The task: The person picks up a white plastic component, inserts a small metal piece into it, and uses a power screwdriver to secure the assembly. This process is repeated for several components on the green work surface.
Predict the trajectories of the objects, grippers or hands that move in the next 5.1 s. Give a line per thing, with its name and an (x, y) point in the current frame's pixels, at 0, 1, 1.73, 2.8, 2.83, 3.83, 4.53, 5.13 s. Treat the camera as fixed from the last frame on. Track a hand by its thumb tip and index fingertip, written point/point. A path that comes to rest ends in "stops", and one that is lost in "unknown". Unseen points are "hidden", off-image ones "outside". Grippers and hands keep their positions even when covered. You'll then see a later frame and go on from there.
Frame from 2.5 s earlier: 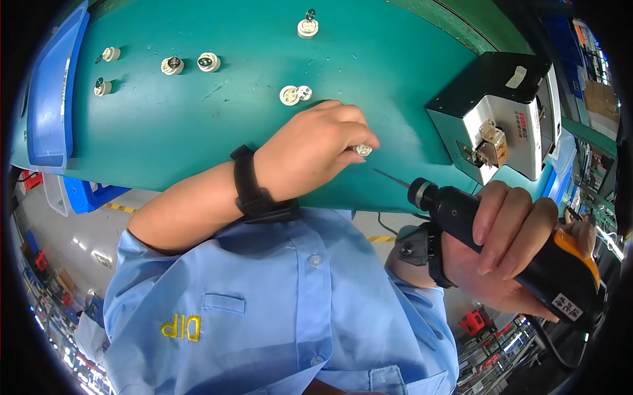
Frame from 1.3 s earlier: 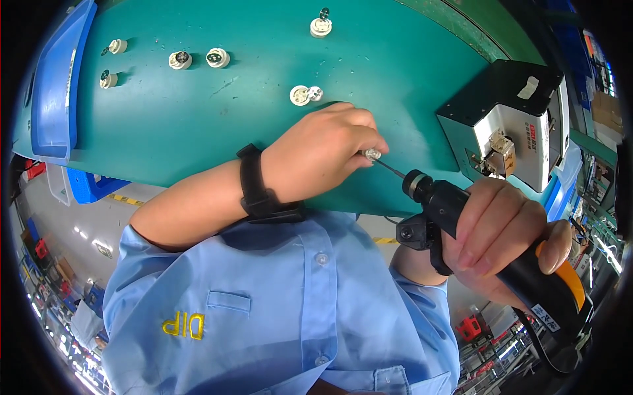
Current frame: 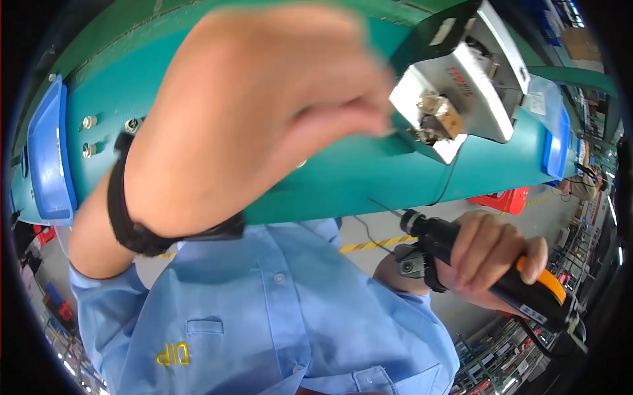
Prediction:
black and orange power screwdriver: (492, 267) (464, 280) (357, 356) stops
white plastic socket: hidden (284, 142) (198, 155) (186, 195) (187, 193) (193, 160) (200, 157) (196, 165)
left hand: (356, 128)/(364, 112) (291, 163)/(298, 136) (201, 168)/(191, 130) (191, 214)/(189, 164) (191, 212)/(191, 162) (185, 175)/(191, 138) (193, 168)/(203, 133) (198, 190)/(206, 126)
right hand: (534, 305)/(524, 278) (512, 277)/(478, 269) (214, 178)/(208, 153) (209, 196)/(198, 195) (209, 194)/(197, 191) (208, 172)/(196, 150) (220, 167)/(207, 153) (212, 194)/(193, 121)

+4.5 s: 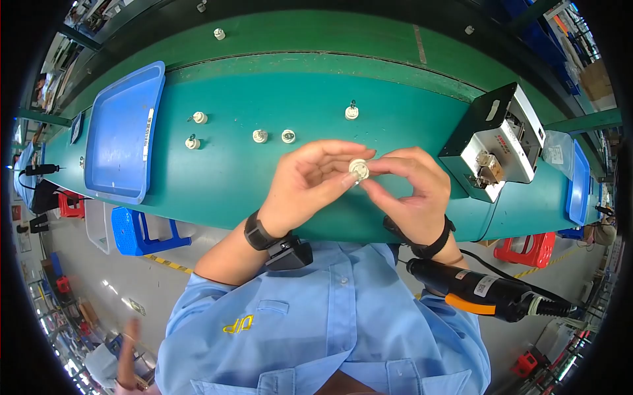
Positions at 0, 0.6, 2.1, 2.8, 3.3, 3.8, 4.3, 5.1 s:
black and orange power screwdriver: (471, 289) (471, 289) (543, 232) (438, 144) (390, 162) (519, 135) (515, 293) (550, 212)
white plastic socket: (469, 30) (469, 30) (469, 30) (469, 30) (574, 120) (606, 177) (472, 230) (472, 230)
left hand: (351, 177)/(364, 154) (362, 190)/(371, 150) (410, 189)/(435, 160) (487, 184)/(465, 131) (471, 186)/(450, 136) (508, 171)/(496, 95) (346, 233)/(354, 216) (230, 145)/(227, 141)
right hand: (368, 181)/(373, 167) (370, 195)/(380, 143) (507, 240)/(538, 198) (571, 116)/(568, 114) (505, 60)/(502, 58) (610, 200)/(609, 174) (485, 257)/(530, 255) (555, 188)/(561, 174)

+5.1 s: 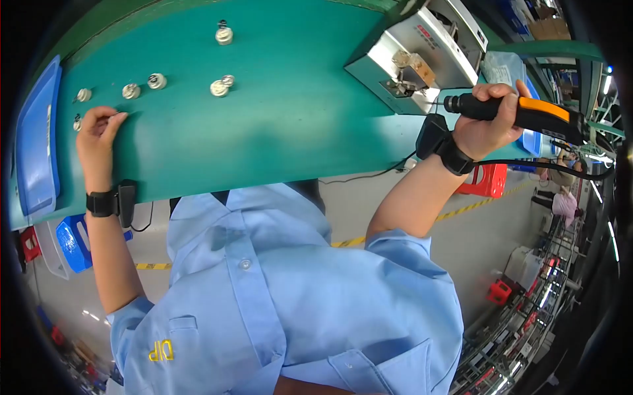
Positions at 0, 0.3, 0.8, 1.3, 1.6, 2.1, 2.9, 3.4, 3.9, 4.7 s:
black and orange power screwdriver: (514, 112) (525, 115) (533, 131) (537, 123) (549, 127) (545, 124) (530, 106) (534, 106) (558, 154) (548, 154)
white plastic socket: hidden (110, 114) (114, 108) (119, 101) stops
white plastic socket: (409, 164) (409, 164) (409, 164) (409, 164) (409, 164) (409, 164) (409, 164) (409, 164) (409, 164) (380, 153)
left hand: (116, 117)/(114, 115) (106, 108)/(105, 106) (176, 112)/(162, 68) (215, 67)/(224, 36) (257, 27)/outside outside (233, 40)/(237, 20) (248, 115)/(257, 101) (334, 146)/(364, 124) (376, 160)/(380, 148)
right hand: (510, 92)/(515, 79) (539, 113)/(544, 94) (558, 171)/(569, 132) (561, 175)/(578, 124) (563, 176)/(580, 136) (533, 164)/(549, 121) (542, 154)/(550, 108) (560, 155)/(565, 108) (588, 225)/(599, 193) (585, 207)/(586, 133)

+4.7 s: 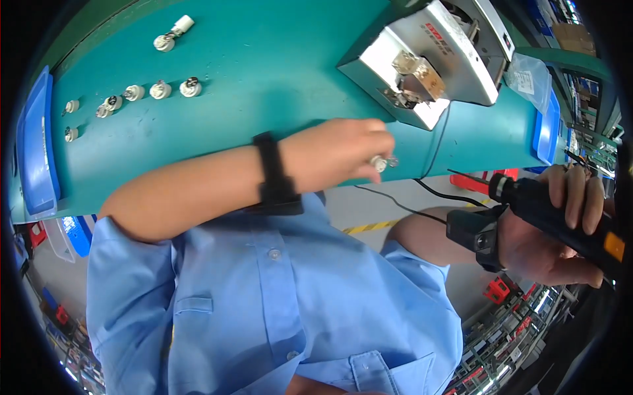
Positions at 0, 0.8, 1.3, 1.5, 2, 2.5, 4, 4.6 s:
black and orange power screwdriver: (564, 219) (395, 231) (364, 207) (362, 198) (371, 187) (370, 186) (448, 187) (378, 118)
white plastic socket: (380, 163) (233, 144) (235, 140) (236, 142) (237, 141) (233, 141) (286, 113) (288, 114)
left hand: (373, 173)/(379, 161) (251, 160)/(247, 133) (248, 155)/(250, 130) (249, 155)/(257, 127) (246, 156)/(260, 127) (245, 155)/(257, 126) (286, 121)/(299, 109) (287, 123)/(299, 108)
right hand: (581, 297)/(612, 209) (426, 304)/(482, 189) (390, 267)/(416, 156) (385, 256)/(404, 149) (377, 238)/(401, 141) (372, 231)/(395, 136) (537, 344)/(585, 60) (494, 308)/outside

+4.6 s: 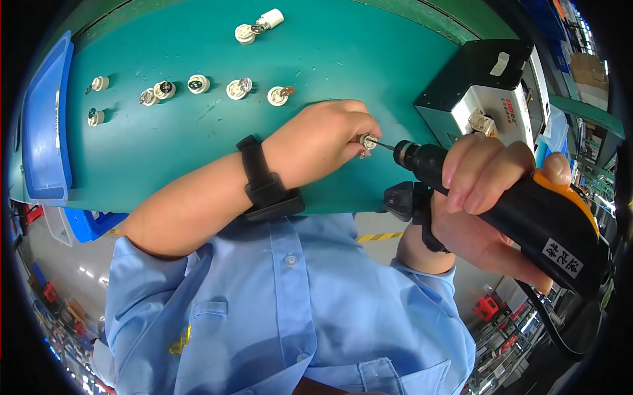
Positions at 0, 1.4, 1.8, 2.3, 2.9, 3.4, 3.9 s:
black and orange power screwdriver: (504, 202) (513, 256) (457, 244) stops
white plastic socket: (368, 142) (377, 127) (396, 75) (400, 52) (391, 37) (396, 45) (399, 43)
white socket insert with small circuit board: hidden hidden (418, 84) (416, 54) (447, 45) (567, 114) (560, 99)
left hand: (360, 147)/(374, 136) (369, 139)/(385, 118) (398, 99)/(413, 63) (380, 66)/(400, 39) (403, 61)/(384, 18) (400, 69)/(388, 28) (400, 69)/(397, 28)
right hand: (532, 307)/(561, 161) (584, 287)/(562, 294) (454, 181)/(475, 99) (413, 68)/(413, 31) (450, 65)/(455, 35) (580, 121)/(591, 118) (556, 109)/(566, 90)

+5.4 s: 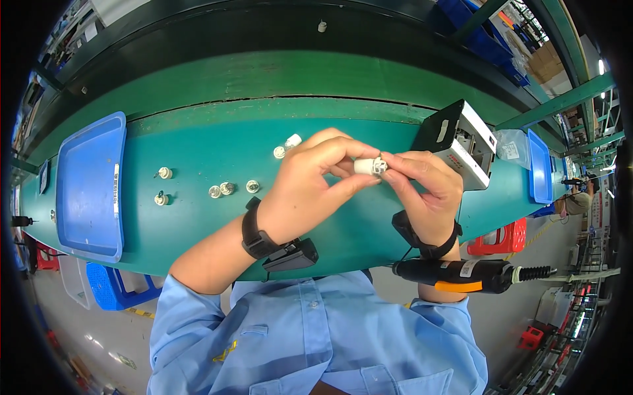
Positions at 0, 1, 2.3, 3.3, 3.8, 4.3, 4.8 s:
white plastic socket: (368, 166) (368, 168) (396, 193) (338, 215) (336, 212) (335, 209) (336, 217)
white socket insert with small circuit board: (381, 166) (372, 173) hidden (349, 216) (350, 215) (346, 211) (345, 220)
white plastic socket: (322, 27) (322, 27) (367, 118) hidden hidden hidden hidden
left hand: (365, 176)/(374, 150) (369, 186)/(378, 157) (359, 121)/(366, 121) (337, 228)/(341, 201) (333, 227)/(337, 202) (329, 222)/(335, 197) (333, 232)/(340, 206)
right hand: (388, 174)/(387, 156) (378, 185)/(382, 167) (398, 209)/(402, 189) (355, 224)/(355, 207) (360, 221)/(361, 207) (357, 216)/(357, 205) (352, 224)/(354, 212)

